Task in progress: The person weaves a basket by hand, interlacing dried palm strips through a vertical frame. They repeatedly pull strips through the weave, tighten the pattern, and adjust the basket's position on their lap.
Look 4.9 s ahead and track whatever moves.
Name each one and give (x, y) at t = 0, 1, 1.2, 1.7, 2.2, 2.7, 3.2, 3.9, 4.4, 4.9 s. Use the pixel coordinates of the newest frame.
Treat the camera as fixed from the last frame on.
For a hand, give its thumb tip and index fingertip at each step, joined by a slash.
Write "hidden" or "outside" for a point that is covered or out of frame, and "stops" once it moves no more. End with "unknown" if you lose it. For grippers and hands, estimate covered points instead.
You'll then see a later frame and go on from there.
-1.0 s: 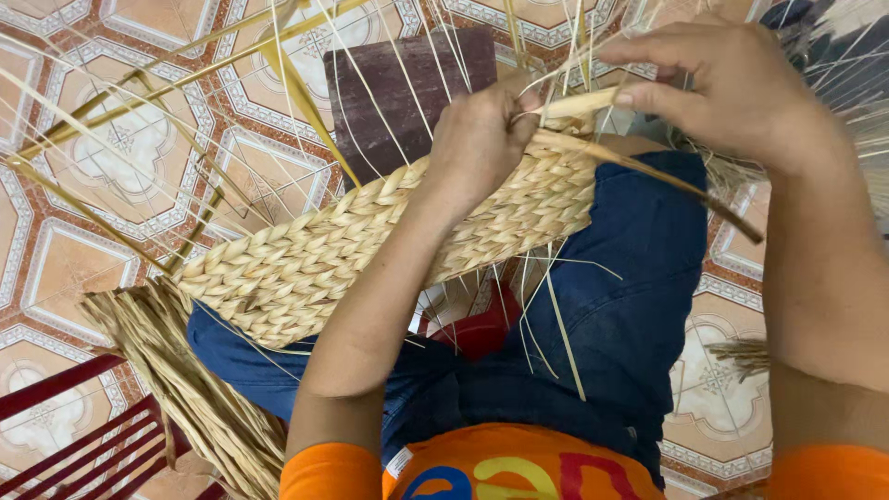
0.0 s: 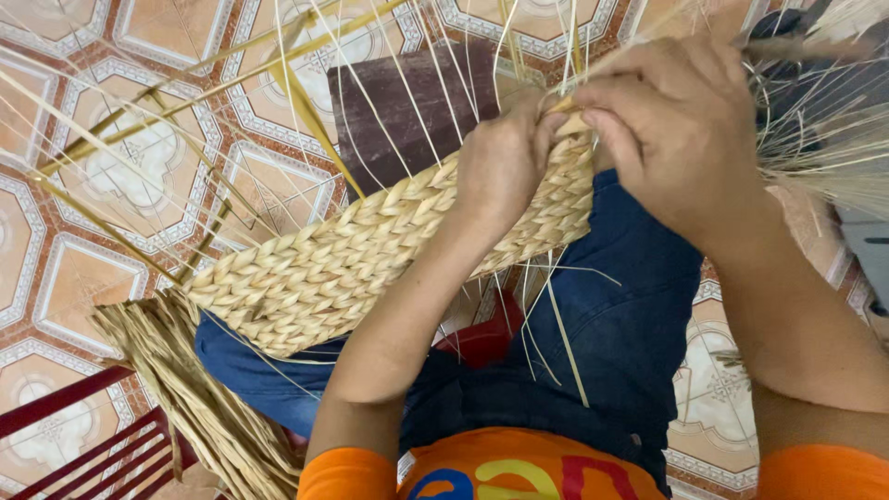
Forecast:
wide pale palm strip: (572, 125) (594, 144) (596, 143) (600, 142) (616, 109) (503, 34) (502, 35) (638, 72) (650, 85) (599, 51)
narrow brownish palm strip: (694, 58) (612, 114) (605, 112) (604, 116) (646, 135) (646, 135) (646, 135) (646, 135) (646, 135) (607, 118)
left hand: (567, 114)/(553, 99) (545, 96)/(555, 106) (526, 89)/(524, 82) (554, 109)/(556, 109) (575, 126)/(559, 121) (561, 126)/(542, 125) (551, 87)/(546, 86) (567, 106)/(575, 87) (550, 107)/(557, 71) (590, 100)/(589, 83)
right hand: (597, 111)/(597, 101) (620, 125)/(619, 109) (623, 117)/(623, 105) (637, 106)/(633, 96) (661, 106)/(676, 90) (542, 88)/(560, 66) (566, 43)/(551, 30) outside (746, 1)/outside (652, 100)/(642, 90)

